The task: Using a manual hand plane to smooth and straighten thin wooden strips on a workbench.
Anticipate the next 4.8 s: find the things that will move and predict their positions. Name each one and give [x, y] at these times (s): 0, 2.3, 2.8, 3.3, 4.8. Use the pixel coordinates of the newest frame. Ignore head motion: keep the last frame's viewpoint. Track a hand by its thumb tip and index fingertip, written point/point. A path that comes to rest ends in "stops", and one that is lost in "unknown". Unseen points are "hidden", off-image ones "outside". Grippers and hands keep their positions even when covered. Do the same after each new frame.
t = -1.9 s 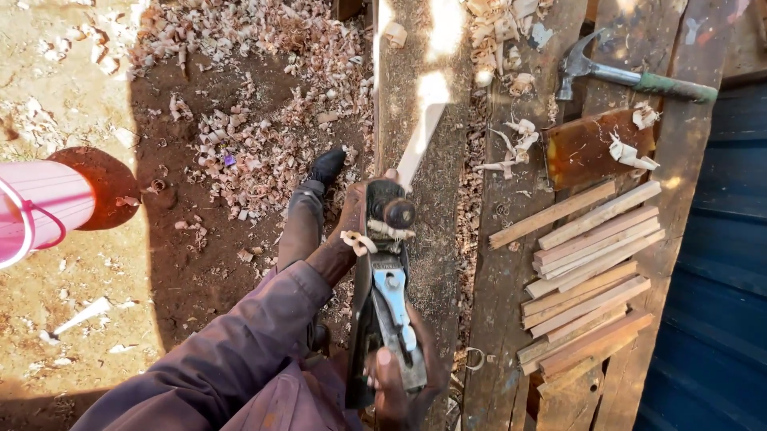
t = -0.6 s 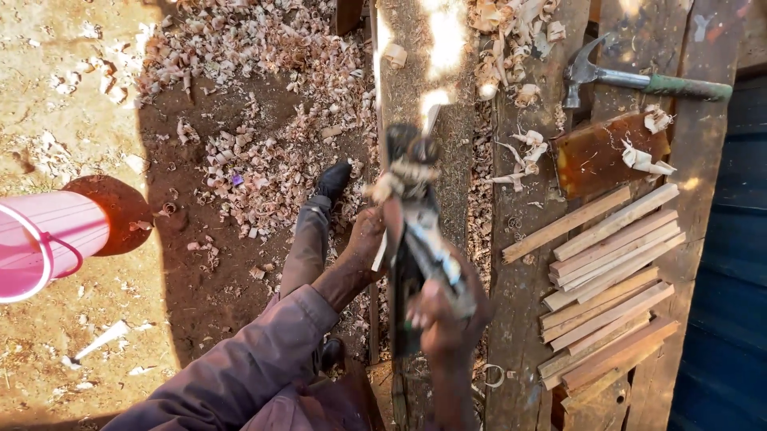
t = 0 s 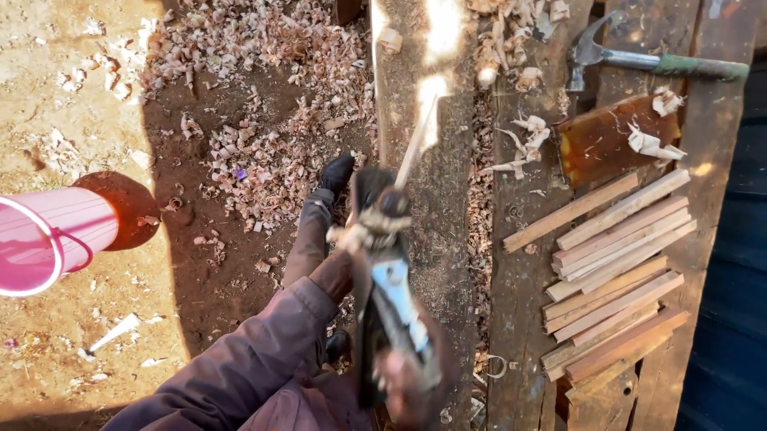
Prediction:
metal hand plane: [388, 290] hidden [462, 318] [431, 280] [455, 179]
thin pale wooden strip: [405, 170] [433, 196] [432, 190] [423, 173] hidden
left hand: [396, 199]/[403, 219] [450, 192]/[466, 170] [432, 280]/[414, 195] [422, 262]/[419, 194] [413, 267]/[410, 206]

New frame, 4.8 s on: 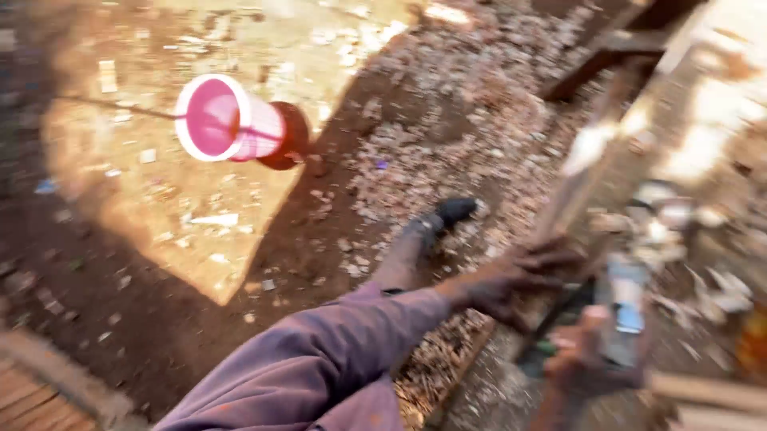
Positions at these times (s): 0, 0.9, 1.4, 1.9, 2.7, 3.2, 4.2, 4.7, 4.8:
metal hand plane: [614, 287] [700, 210] [527, 367] [679, 203] [610, 401] [561, 382] [650, 224] [532, 337] [573, 299]
thin pale wooden strip: hidden [605, 266] [605, 263] [589, 273] [581, 252] [591, 248] [580, 248] [581, 230] [608, 205]
left hand: [533, 336]/[572, 283] [550, 341]/[601, 276] [556, 329]/[583, 284] [546, 332]/[585, 274] [564, 248]/[581, 267] [580, 248]/[553, 275] [570, 243]/[541, 271] [553, 240]/[537, 255] [546, 242]/[534, 257]
right hand: [600, 313]/[639, 321] [691, 229]/[728, 216] [493, 401]/[536, 387] [666, 227]/[703, 213] outside outside/[598, 422] [664, 261]/[677, 244] [527, 391]/[554, 365] [565, 350]/[591, 326]

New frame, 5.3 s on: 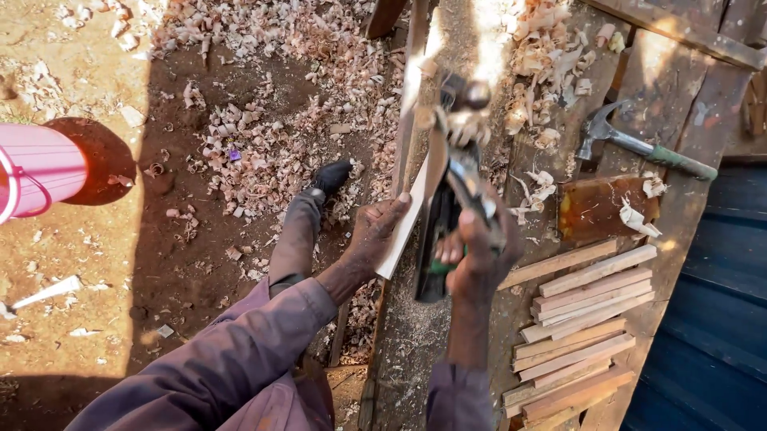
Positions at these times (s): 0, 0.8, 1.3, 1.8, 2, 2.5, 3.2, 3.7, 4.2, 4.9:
metal hand plane: [453, 186] [471, 151] [389, 310] [464, 171] [483, 144] [419, 307] [604, 170] [548, 283] [535, 299] outside
thin pale wooden strip: [410, 210] [416, 199] [408, 176] [400, 206] [403, 202] [415, 180] [375, 175] [416, 165] [416, 99] outside
left hand: [406, 198]/[401, 226] [404, 199]/[400, 230] [391, 216]/[393, 224] [397, 196]/[400, 227] [395, 196]/[397, 229] [395, 198]/[397, 231] [358, 170]/[357, 197] [411, 168]/[364, 190] [414, 98]/[383, 133] outside
right hand: [471, 221]/[484, 193] [488, 185]/[501, 161] [389, 370]/[414, 316] [465, 217]/[476, 187] [473, 181]/[484, 149] [406, 358]/[423, 315] [509, 249]/[519, 221] [501, 292]/[480, 284] [497, 310]/[493, 327] outside

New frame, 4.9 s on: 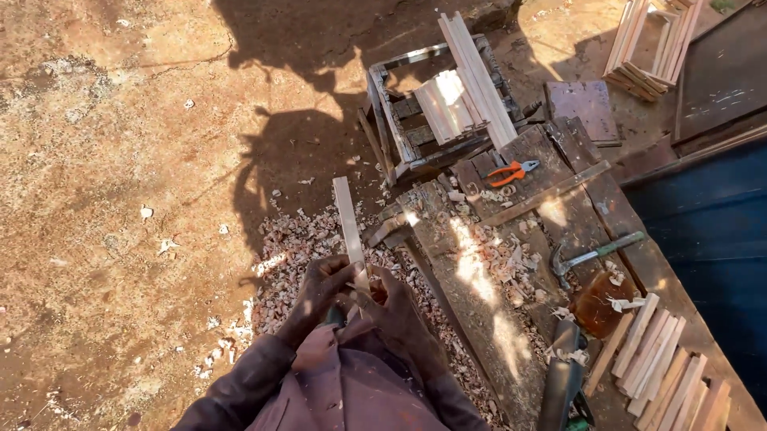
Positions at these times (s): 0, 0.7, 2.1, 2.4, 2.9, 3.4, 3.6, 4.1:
thin pale wooden strip: [352, 239] [264, 125] [426, 96] [435, 104] [445, 107] stops
left hand: [362, 266]/[362, 278] [251, 101]/[260, 114] [420, 62]/[415, 68] [431, 73]/[426, 78] [440, 71]/[435, 74] [417, 14]/[411, 22] outside outside
right hand: [353, 297]/[364, 271] [303, 149]/[306, 153] [434, 111]/[443, 114] [445, 120]/[455, 122] [450, 126]/[471, 131] [433, 72]/[443, 84] outside outside

